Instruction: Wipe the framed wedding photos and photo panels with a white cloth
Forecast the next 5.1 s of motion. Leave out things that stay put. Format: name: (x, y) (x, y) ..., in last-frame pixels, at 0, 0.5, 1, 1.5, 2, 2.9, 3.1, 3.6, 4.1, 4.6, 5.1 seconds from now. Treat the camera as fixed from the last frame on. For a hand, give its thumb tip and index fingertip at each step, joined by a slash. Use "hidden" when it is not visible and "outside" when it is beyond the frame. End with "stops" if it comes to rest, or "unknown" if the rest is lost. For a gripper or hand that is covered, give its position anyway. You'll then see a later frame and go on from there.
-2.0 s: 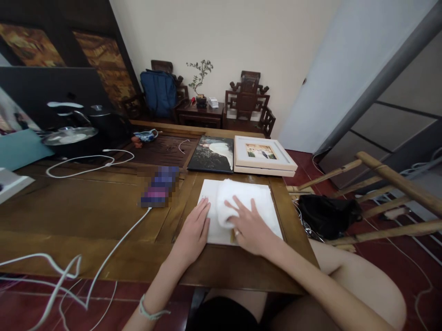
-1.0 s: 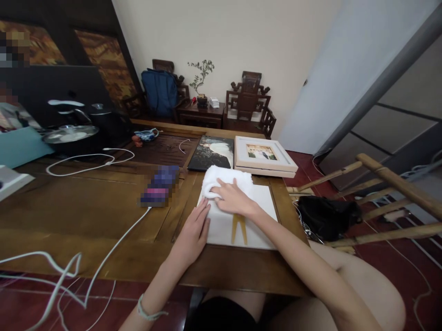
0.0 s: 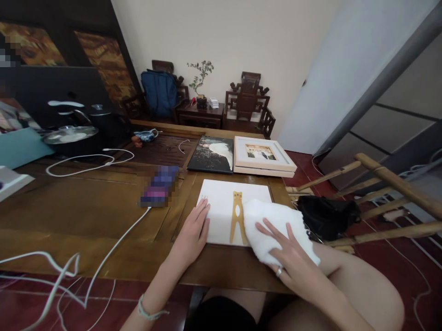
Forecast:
white cloth: (278, 231) (266, 190) (274, 233) (265, 187) (278, 237) (281, 248) (272, 224) (243, 218) (245, 188) (245, 239) (239, 190)
right hand: (276, 261)/(269, 266) (255, 207)/(250, 205) (271, 260)/(268, 265) (253, 192)/(252, 200) (265, 266)/(266, 266) (273, 276)/(259, 271) (263, 245)/(256, 245) (234, 254)/(220, 248) (233, 205)/(223, 198) (227, 274)/(217, 268) (222, 212)/(215, 205)

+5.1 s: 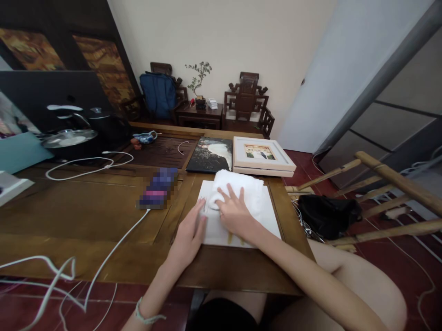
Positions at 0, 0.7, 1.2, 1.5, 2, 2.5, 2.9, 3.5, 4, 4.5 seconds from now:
white cloth: (238, 190) (234, 186) (257, 196) (272, 203) (272, 216) (268, 196) (279, 243) (245, 201) (240, 215) (222, 214)
left hand: (203, 217)/(206, 201) (209, 222)/(211, 205) (208, 223)/(211, 205) (208, 222)/(211, 205) (208, 222)/(210, 205) (208, 222)/(211, 205) (209, 222)/(211, 204) (208, 222)/(212, 204) (208, 222)/(211, 205) (189, 210)/(193, 195)
right hand: (221, 213)/(214, 206) (226, 200)/(217, 200) unknown

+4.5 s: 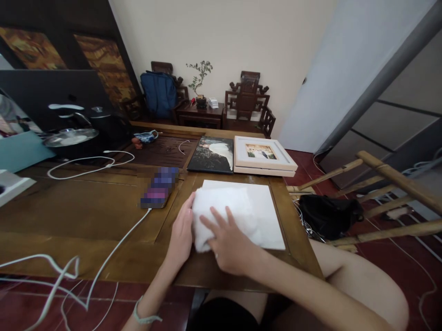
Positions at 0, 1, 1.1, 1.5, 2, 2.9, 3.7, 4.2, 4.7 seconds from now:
white cloth: (223, 214) (265, 185) (272, 194) (275, 232) (230, 199) (279, 210) (287, 228) (295, 244) (316, 179)
white wedding portrait panel: (256, 215) (256, 215) (256, 215) (256, 215) (256, 215) (238, 213) (242, 220) (245, 224) (211, 228)
right hand: (213, 252)/(206, 246) (260, 196)/(253, 200) (266, 209)/(257, 210) (282, 257)/(266, 258) (228, 227)/(217, 226) (277, 233)/(263, 230) unknown

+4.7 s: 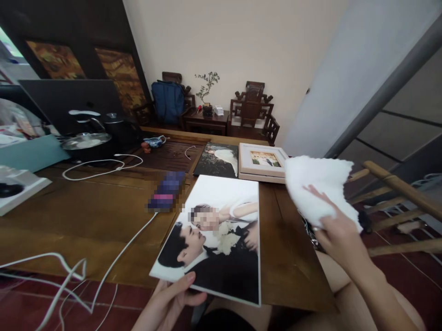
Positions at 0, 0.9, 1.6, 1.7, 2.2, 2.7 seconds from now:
white cloth: (320, 188) (274, 228) stops
white wedding portrait panel: (215, 234) (201, 219) (202, 193) (203, 189) (215, 167) hidden
dark wedding photo panel: (218, 160) (216, 161) (214, 151) (213, 150) (221, 142) (229, 138)
left hand: (199, 271)/(189, 242) (187, 248)/(180, 232) (193, 208)/(192, 200) (195, 203)/(194, 197) (207, 172)/(208, 173) unknown
right hand: (309, 218)/(316, 229) (219, 177)/(217, 170) (226, 158)/(219, 154) (226, 155)/(220, 152) (239, 149)/(231, 143) (250, 148)/(237, 139)

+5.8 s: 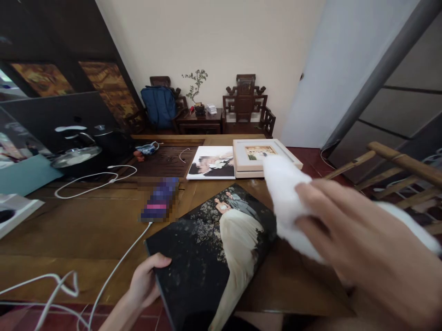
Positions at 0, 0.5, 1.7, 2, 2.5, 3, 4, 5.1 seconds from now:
white cloth: (304, 207) (267, 216) (269, 223) (262, 186) (283, 257) (259, 184) (256, 182) (248, 195)
right hand: (307, 227)/(285, 219) (281, 242)/(263, 245) (284, 250)/(268, 251) (277, 202)/(261, 196) (301, 288)/(286, 298) (274, 198)/(261, 192) (272, 194)/(258, 189) (257, 212)/(238, 207)

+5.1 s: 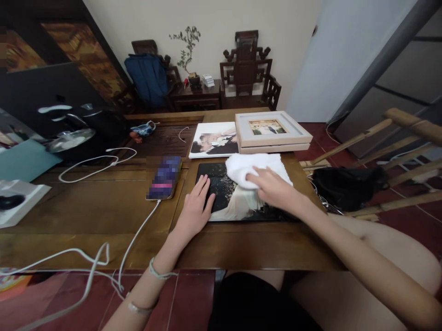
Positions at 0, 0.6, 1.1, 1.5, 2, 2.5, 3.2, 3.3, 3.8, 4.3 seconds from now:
white cloth: (256, 170) (244, 170) (253, 215) (245, 171) (235, 217) (236, 167) (285, 176) (290, 194) (273, 176) (280, 191)
left hand: (214, 195)/(213, 178) (209, 195)/(213, 179) (209, 194)/(213, 179) (210, 193)/(213, 178) (196, 188)/(202, 172) (212, 196)/(218, 184) stops
right hand: (264, 186)/(246, 183) (251, 187)/(232, 181) (236, 245)/(235, 246) (243, 187)/(225, 182) (228, 247)/(222, 250) (235, 184)/(217, 177) (297, 197)/(277, 194) (303, 221)/(285, 223) (290, 196)/(268, 193) (294, 216)/(273, 217)

